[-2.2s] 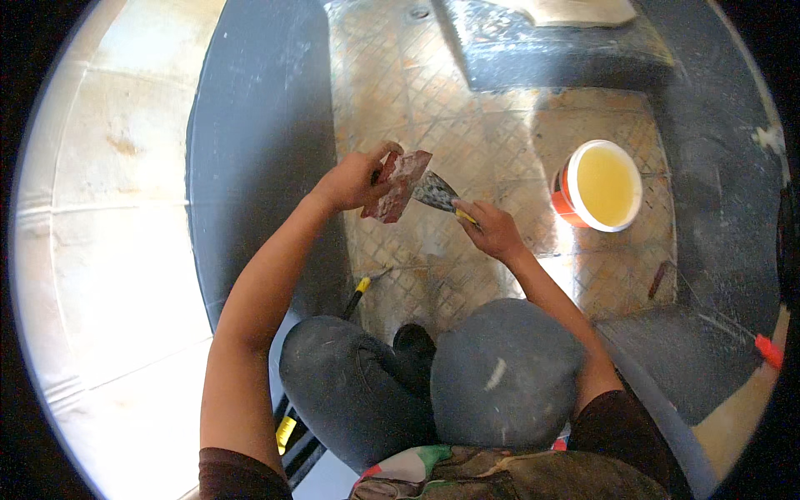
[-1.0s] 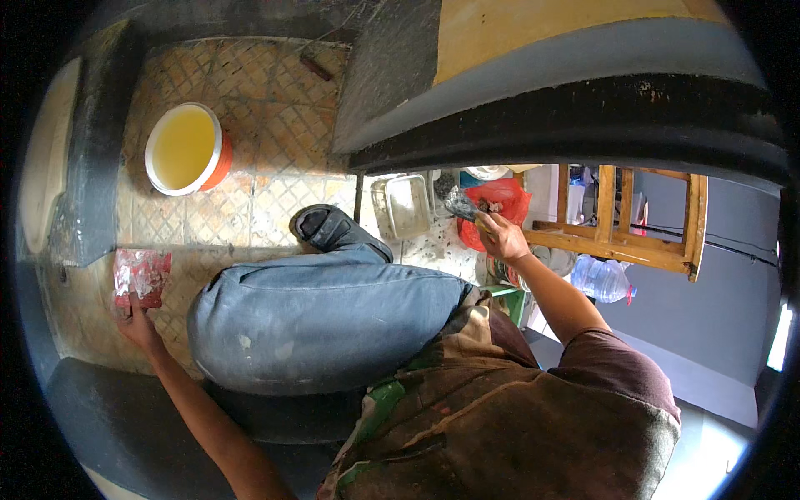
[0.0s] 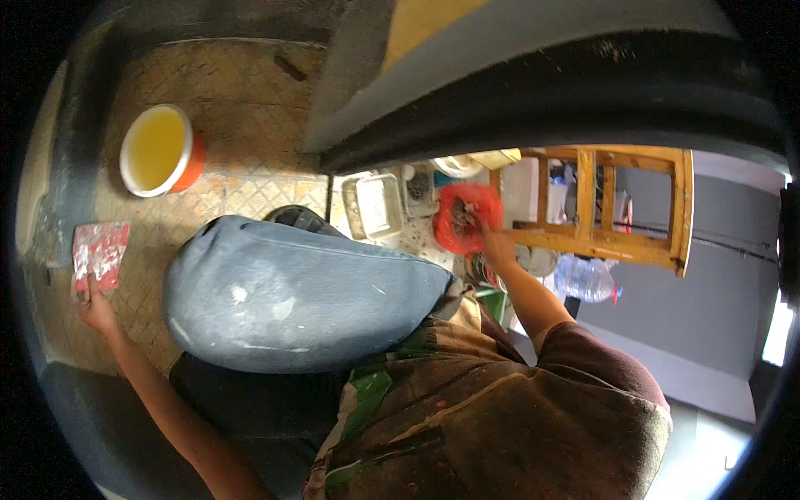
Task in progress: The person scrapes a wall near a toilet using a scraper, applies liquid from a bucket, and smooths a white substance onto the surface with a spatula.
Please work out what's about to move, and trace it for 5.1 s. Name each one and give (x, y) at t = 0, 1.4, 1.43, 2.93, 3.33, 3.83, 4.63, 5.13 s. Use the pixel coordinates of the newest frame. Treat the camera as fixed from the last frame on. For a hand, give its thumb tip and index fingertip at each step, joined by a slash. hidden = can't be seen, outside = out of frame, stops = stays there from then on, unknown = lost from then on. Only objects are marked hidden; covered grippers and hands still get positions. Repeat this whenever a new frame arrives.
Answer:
red plastic spreader with white stains: (100, 256) (208, 321) (218, 316) (231, 278) stops
orange bucket with white rim: (161, 151) (183, 138) (183, 138) (174, 167) (172, 175) (182, 170) (162, 182) (162, 182)
clear rectangular plastic container: (374, 206) (374, 206) (374, 206) (374, 206) (374, 206) (374, 206) (350, 195) (155, 156)
left hand: (92, 272)/(85, 277) (197, 313)/(194, 307) (206, 317)/(204, 310) (148, 186)/(171, 204) (158, 199)/(181, 211) (157, 212)/(179, 219) (181, 218)/(178, 225) (147, 220)/(140, 236)
right hand: (491, 242)/(490, 230) (201, 90)/(215, 83) (201, 92)/(213, 87) (192, 121)/(212, 122) (187, 131)/(192, 116) (342, 228)/(346, 221) (365, 190)/(361, 182) (170, 123)/(151, 115)

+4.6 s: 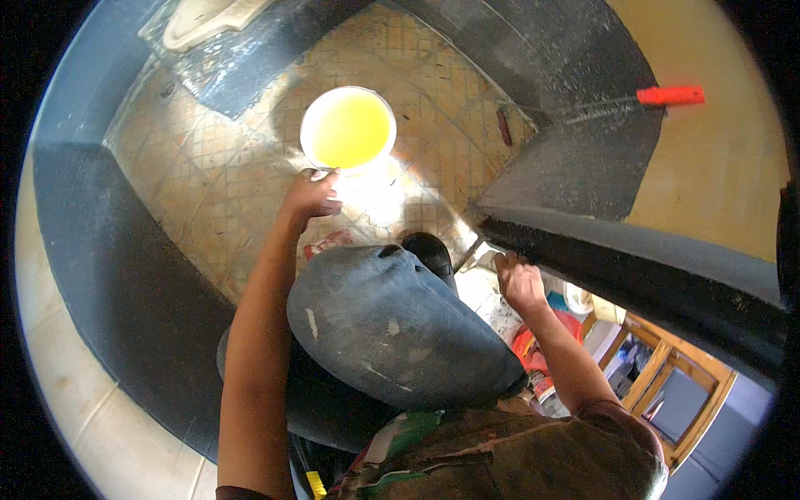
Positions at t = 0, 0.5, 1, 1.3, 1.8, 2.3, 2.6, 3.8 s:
clear rectangular plastic container: (490, 262) (361, 109) (357, 131) (363, 125) (366, 114) (387, 93) (378, 124) (364, 105)
left hand: (337, 174)/(323, 176) (316, 153)/(290, 158) (314, 152)/(297, 155) (312, 147)/(304, 151) (290, 128)/(295, 137) (255, 112)/(272, 113) (244, 246)/(260, 244) (433, 413)/(439, 406)
right hand: (505, 267)/(506, 257) (398, 93)/(383, 70) (380, 107)/(367, 95) (384, 95)/(373, 79) (401, 89)/(391, 77) (430, 91)/(425, 79) (425, 85)/(421, 91) (363, 101)/(358, 79)

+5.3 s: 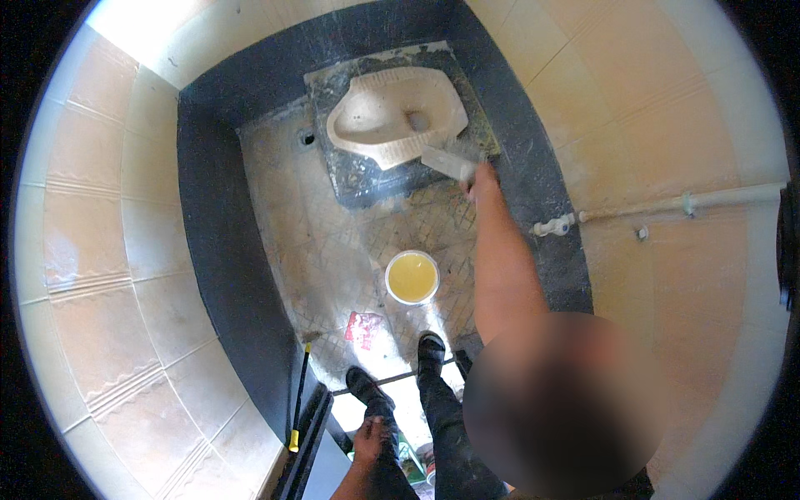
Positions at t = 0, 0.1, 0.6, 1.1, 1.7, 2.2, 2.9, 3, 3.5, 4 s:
clear rectangular plastic container: (449, 162) (453, 137) (441, 257) (421, 273) (423, 275) (441, 215) (436, 258) (425, 275) (417, 272) (462, 215)
left hand: (377, 421)/(382, 421) (368, 410)/(374, 410) (390, 426)/(395, 429) (396, 430)/(400, 429) (397, 432)/(403, 433) stops
right hand: (478, 164)/(472, 168) (487, 132)/(480, 138) (461, 247)/(473, 247) (421, 270)/(433, 258) (447, 279)/(449, 273) (470, 214)/(471, 217) (460, 243)/(471, 249) (442, 263)/(459, 262) (424, 270)/(431, 263) (488, 230)/(481, 228)

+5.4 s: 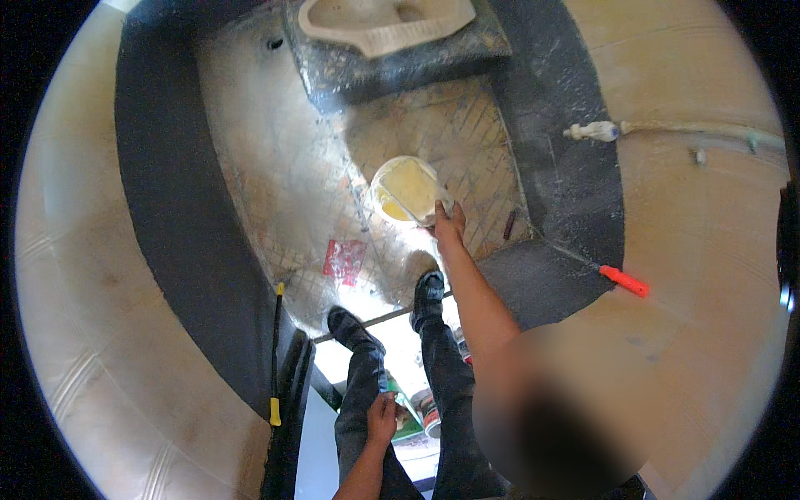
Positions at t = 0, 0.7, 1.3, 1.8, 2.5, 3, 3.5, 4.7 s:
clear rectangular plastic container: (415, 192) (504, 37) (422, 182) (435, 187) outside (405, 189) (418, 187) outside
left hand: (391, 396)/(397, 396) (394, 391)/(397, 390) (392, 395)/(397, 392) (397, 392)/(400, 391) (407, 392)/(407, 390) (403, 401)/(401, 399) (410, 392)/(412, 391) (404, 393)/(404, 391)
right hand: (437, 201)/(445, 198) (503, 25)/(544, 27) (420, 189)/(437, 174) (459, 188)/(463, 188) outside (407, 196)/(427, 167) (435, 195)/(443, 178) outside

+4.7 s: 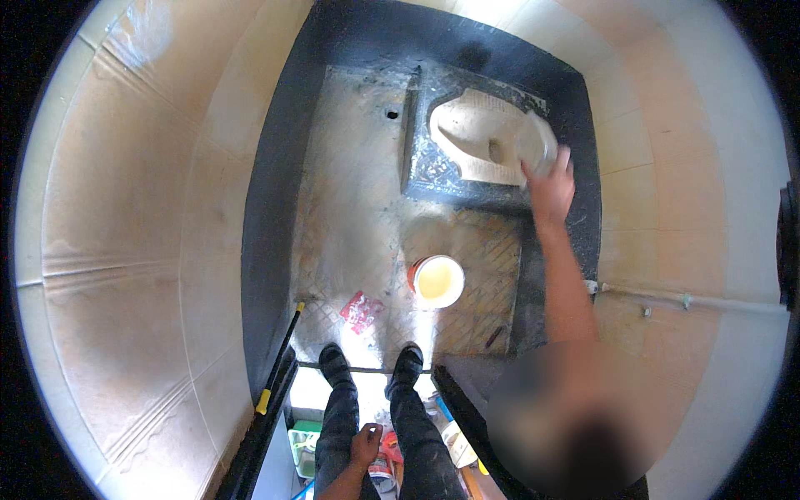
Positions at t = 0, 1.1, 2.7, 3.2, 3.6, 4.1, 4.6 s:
clear rectangular plastic container: (538, 144) (453, 286) (445, 283) (428, 237) (447, 230) (449, 276) (440, 281)
left hand: (380, 429)/(377, 429) (402, 389)/(400, 390) (405, 394)/(406, 396) (405, 384)/(405, 389) (401, 386)/(403, 389) (400, 394)/(403, 395) (401, 393)/(404, 396)
right hand: (523, 160)/(558, 151) (465, 293)/(473, 291) (459, 286)/(469, 281) (451, 225)/(457, 234) (457, 230)/(478, 232) (445, 272)/(463, 264) (445, 274)/(456, 269)

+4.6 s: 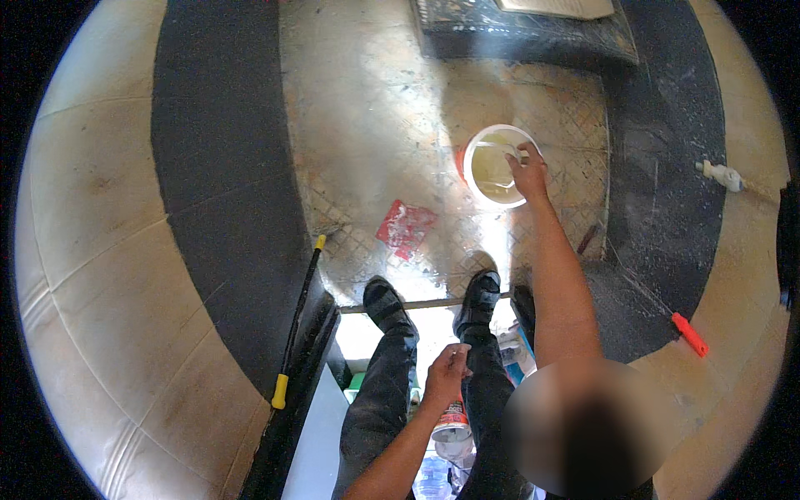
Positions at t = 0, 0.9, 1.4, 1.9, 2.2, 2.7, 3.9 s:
clear rectangular plastic container: (501, 167) (564, 203) hidden (610, 302) (569, 274) (493, 390) (514, 195)
left hand: (464, 351)/(470, 350) (427, 366)/(432, 365) (363, 397)/(374, 392) (342, 419)/(357, 416) (328, 418)/(339, 415) (351, 437)/(369, 447) (498, 198)/(469, 211)
right hand: (508, 156)/(521, 147) (604, 211)/(598, 212) unknown

